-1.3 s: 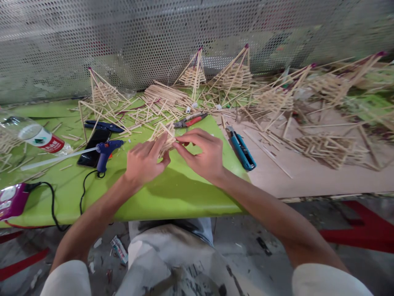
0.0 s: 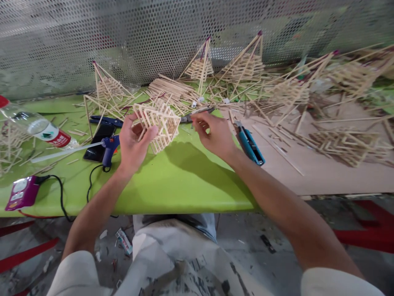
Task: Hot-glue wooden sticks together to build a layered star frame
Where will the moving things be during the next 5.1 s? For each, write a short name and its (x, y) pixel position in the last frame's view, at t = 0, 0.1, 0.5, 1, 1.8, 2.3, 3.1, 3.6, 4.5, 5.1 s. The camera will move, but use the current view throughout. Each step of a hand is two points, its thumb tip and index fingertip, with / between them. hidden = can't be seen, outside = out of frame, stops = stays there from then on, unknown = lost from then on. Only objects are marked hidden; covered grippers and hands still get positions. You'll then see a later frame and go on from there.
layered wooden stick star frame: (158, 125) (158, 124) (168, 124) (172, 121) (175, 129) (182, 129) (191, 110) (193, 107) (189, 111) (221, 97)
left hand: (158, 127)/(146, 119) (156, 126)/(145, 118) (162, 128)/(156, 121) (158, 128)/(154, 129) (87, 100)/(90, 94) (142, 141)/(154, 134) (166, 174)/(179, 164) (140, 136)/(148, 125) (156, 137)/(162, 135) (150, 131)/(154, 132)
right hand: (190, 123)/(189, 124) (188, 125)/(181, 117) (181, 132)/(187, 108) (179, 134)/(191, 107) (188, 130)/(188, 111) (197, 126)/(190, 113) (206, 108)/(208, 108) (208, 106)/(214, 103) (209, 113)/(210, 100) (231, 102)/(220, 106)

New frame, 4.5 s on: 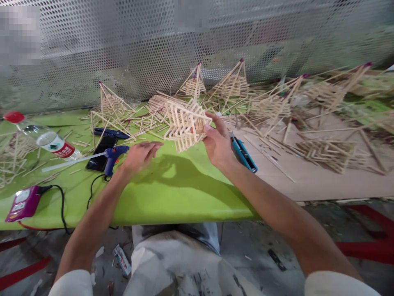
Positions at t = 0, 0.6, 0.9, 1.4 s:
layered wooden stick star frame: (186, 124) (213, 112) (197, 121) (202, 115)
left hand: (156, 147)/(162, 146) (151, 141)/(154, 143) (161, 161)/(160, 145) (169, 188)/(171, 183)
right hand: (203, 126)/(204, 115) (221, 117)/(213, 120) (210, 120)/(202, 122) (215, 116)/(209, 119)

